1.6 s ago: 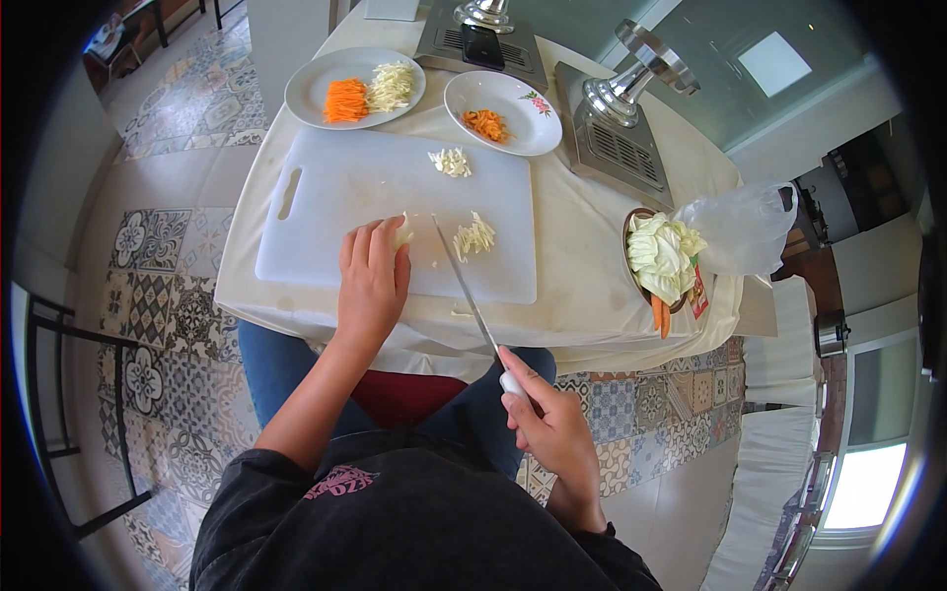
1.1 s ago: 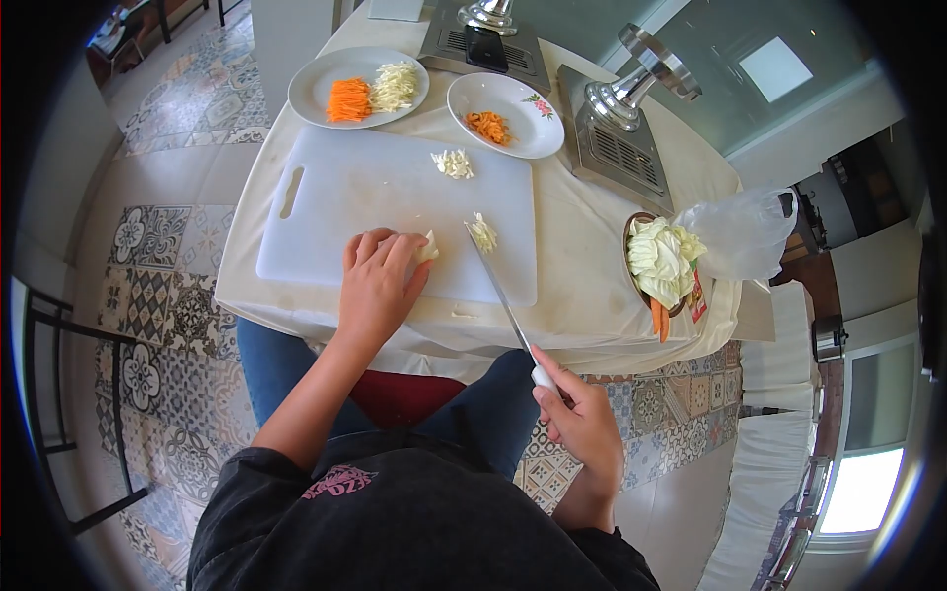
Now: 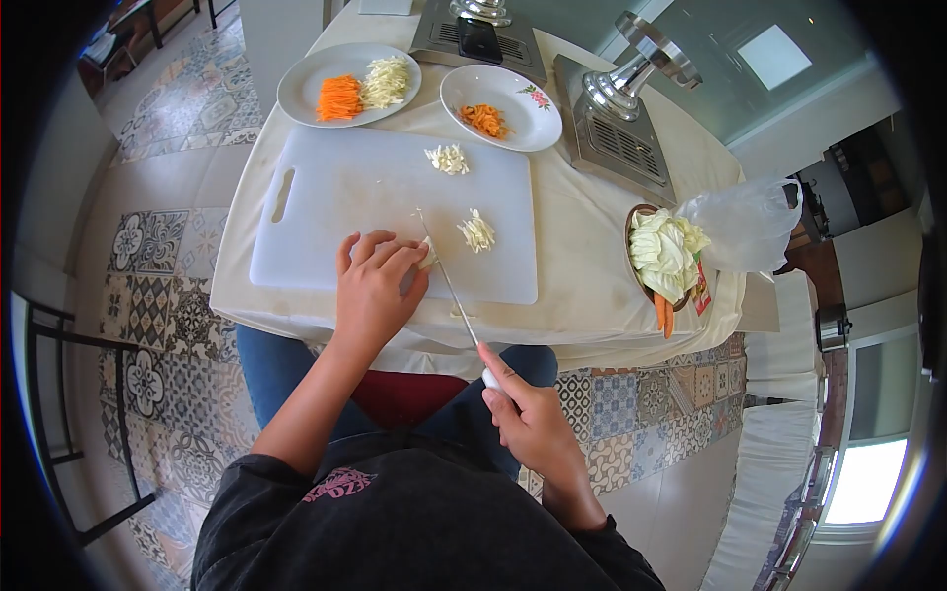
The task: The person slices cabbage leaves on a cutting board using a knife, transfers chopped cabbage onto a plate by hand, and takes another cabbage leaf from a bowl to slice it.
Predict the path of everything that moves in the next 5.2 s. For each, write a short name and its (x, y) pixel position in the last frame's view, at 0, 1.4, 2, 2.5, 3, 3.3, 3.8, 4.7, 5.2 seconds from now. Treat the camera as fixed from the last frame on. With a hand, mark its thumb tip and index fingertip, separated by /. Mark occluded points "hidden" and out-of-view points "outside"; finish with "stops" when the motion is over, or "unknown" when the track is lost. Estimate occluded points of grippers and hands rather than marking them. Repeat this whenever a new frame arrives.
white-handled kitchen knife: (462, 313) (459, 313) (462, 315) (459, 318) (454, 294) (477, 294) (471, 293) (445, 299) (455, 301)
left hand: (417, 270)/(420, 251) (412, 214)/(412, 181) (381, 223)/(381, 202) (419, 269)/(420, 248) stops
right hand: (485, 395)/(483, 347) (482, 395)/(480, 343) (486, 392)/(487, 340) (481, 405)/(482, 350) (476, 367)/(477, 316) (498, 369)/(500, 319) (491, 376)/(494, 326) (462, 386)/(465, 331) (474, 380)/(475, 330)

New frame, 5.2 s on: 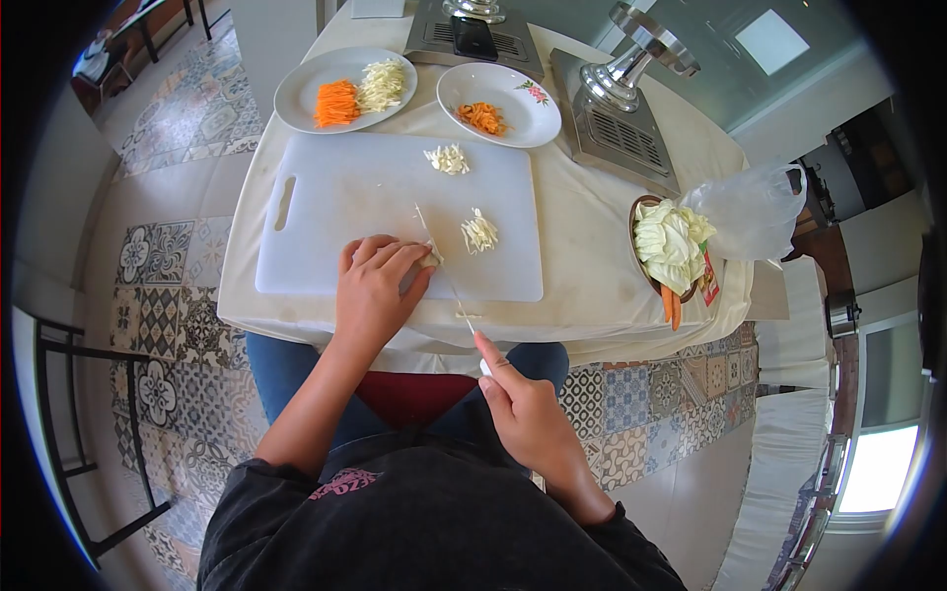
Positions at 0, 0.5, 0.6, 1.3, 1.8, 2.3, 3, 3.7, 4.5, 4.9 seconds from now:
white-handled kitchen knife: (459, 301) (448, 284) (449, 287) (460, 305) (476, 314) (480, 287) (485, 296) (470, 295) (462, 298) (446, 278)
left hand: (421, 270)/(422, 251) (423, 267)/(421, 253) (422, 268)/(420, 254) (421, 270)/(421, 254) (421, 268)/(420, 250) (420, 269)/(420, 250) (425, 265)/(452, 239) (424, 269)/(425, 246) stops
right hand: (481, 379)/(479, 329) (470, 356)/(467, 308) (468, 360)/(466, 313) (489, 389)/(486, 338) (511, 392)/(506, 344) (507, 362)/(502, 315) (511, 368)/(501, 327) (497, 374)/(497, 318) (490, 379)/(487, 325) (465, 360)/(466, 303)

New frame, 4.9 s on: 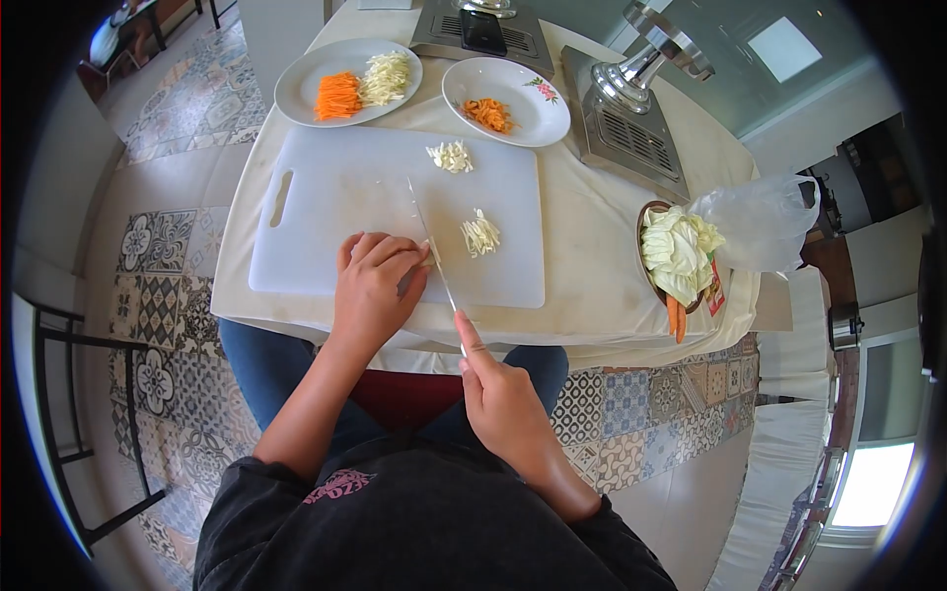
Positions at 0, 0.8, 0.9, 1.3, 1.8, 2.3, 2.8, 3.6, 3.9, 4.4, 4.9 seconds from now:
white-handled kitchen knife: (444, 282) (469, 325) (468, 323) (500, 323) (476, 318) (536, 299) (508, 307) (496, 317) (494, 322) (472, 315) (463, 311)
small pale cabbage piece: (426, 256) (423, 258) (422, 259) (424, 257) (420, 256) (420, 254) (432, 253) (441, 259) stops
left hand: (420, 269)/(422, 253) (416, 270)/(418, 248) (415, 270)/(417, 249) (417, 268)/(419, 249) (406, 266)/(415, 243) (391, 266)/(413, 237) (417, 266)/(424, 248) (426, 260)/(430, 246) (421, 273)/(435, 249) (430, 271)/(436, 261) (433, 271)/(433, 258)
right hand: (461, 368)/(463, 309) (494, 407)/(495, 351) (494, 407)/(495, 350) (515, 406)/(520, 350) (500, 409)/(510, 349) (542, 382)/(552, 336) (526, 395)/(534, 348) (517, 404)/(524, 354) (513, 408)/(523, 355) (487, 400)/(501, 342) (475, 397)/(485, 338)

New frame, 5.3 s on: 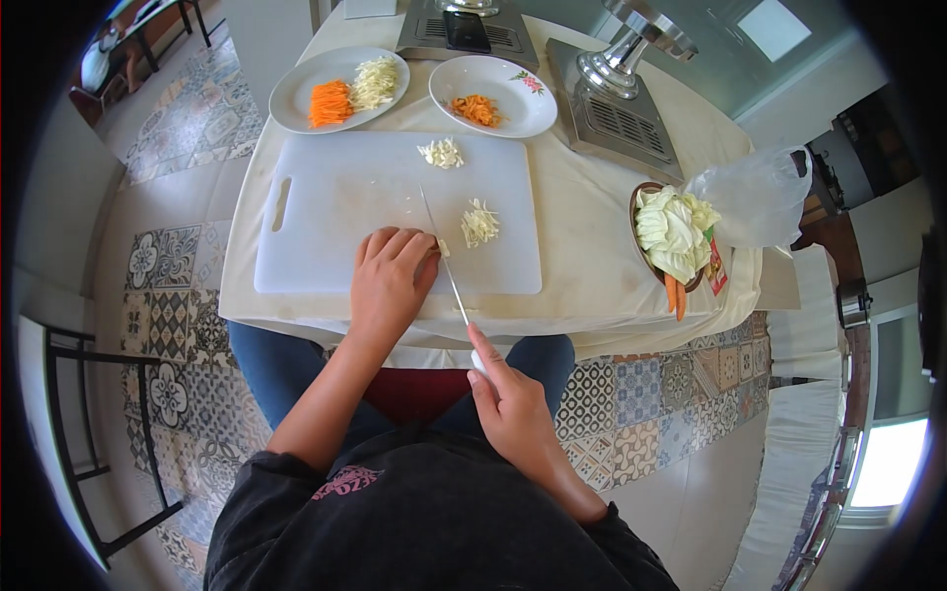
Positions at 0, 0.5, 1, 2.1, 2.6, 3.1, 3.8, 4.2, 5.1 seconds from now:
white-handled kitchen knife: (456, 293) (469, 305) (460, 284) (457, 284) (467, 310) (446, 273) (478, 282) (477, 284) (455, 282)
right hand: (473, 377)/(476, 321) (488, 383)/(491, 329) (483, 363)/(481, 310) (479, 363)/(477, 310) (490, 395)/(492, 337) (469, 352)/(466, 299) (498, 352)/(503, 297) (501, 355)/(514, 301) (480, 364)/(480, 308)

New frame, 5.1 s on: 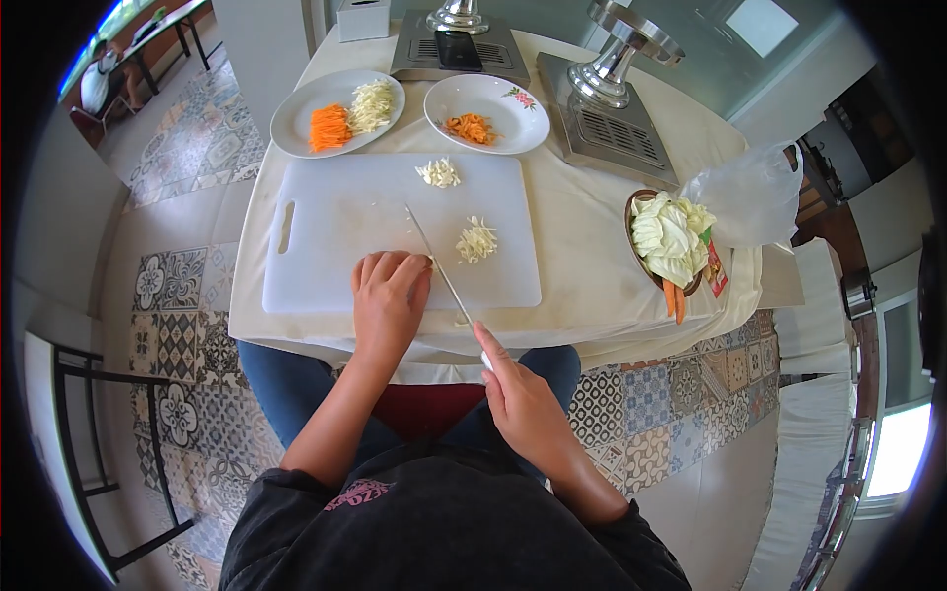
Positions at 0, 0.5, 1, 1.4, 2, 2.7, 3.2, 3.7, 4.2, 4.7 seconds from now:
white-handled kitchen knife: (456, 297) (461, 300) (462, 299) (472, 301) (482, 292) (468, 287) (473, 298) (470, 282) (476, 298) (489, 292)
left hand: (423, 273)/(424, 264) (422, 270)/(424, 260) (423, 270)/(424, 263) (422, 264)/(418, 260) (432, 255)/(426, 251) (425, 261)/(429, 255) (428, 258)/(430, 255) (427, 259)/(431, 256) (426, 257)/(429, 253) (427, 258)/(436, 248)
right hand: (483, 376)/(481, 321) (487, 381)/(486, 318) (486, 376)/(484, 314) (501, 371)/(491, 319) (501, 367)/(500, 314) (490, 367)/(489, 310) (495, 387)/(497, 325) (492, 355)/(487, 301) (499, 376)/(493, 323) (514, 358)/(525, 311)

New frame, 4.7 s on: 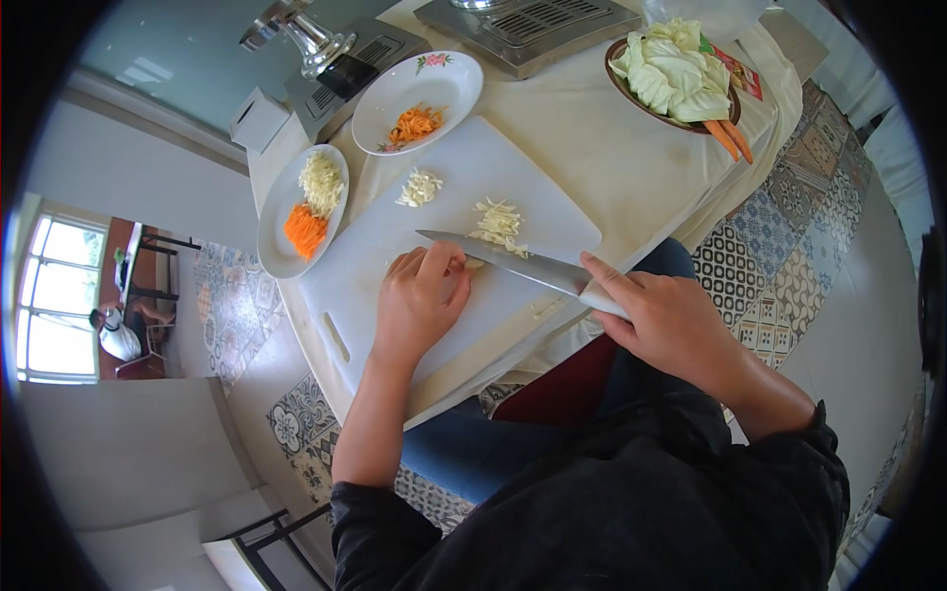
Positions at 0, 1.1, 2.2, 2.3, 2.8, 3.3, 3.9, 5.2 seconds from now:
white-handled kitchen knife: (539, 270) (534, 258) (512, 287) (512, 287) (505, 284) (507, 278) (513, 261) (524, 268)
right hand: (607, 317)/(587, 264) (604, 308)/(628, 298) (577, 339)/(600, 335) (575, 340)/(597, 337) (575, 339)/(588, 334) (579, 322)/(590, 311) (579, 300)/(597, 283) (584, 323)/(606, 312)

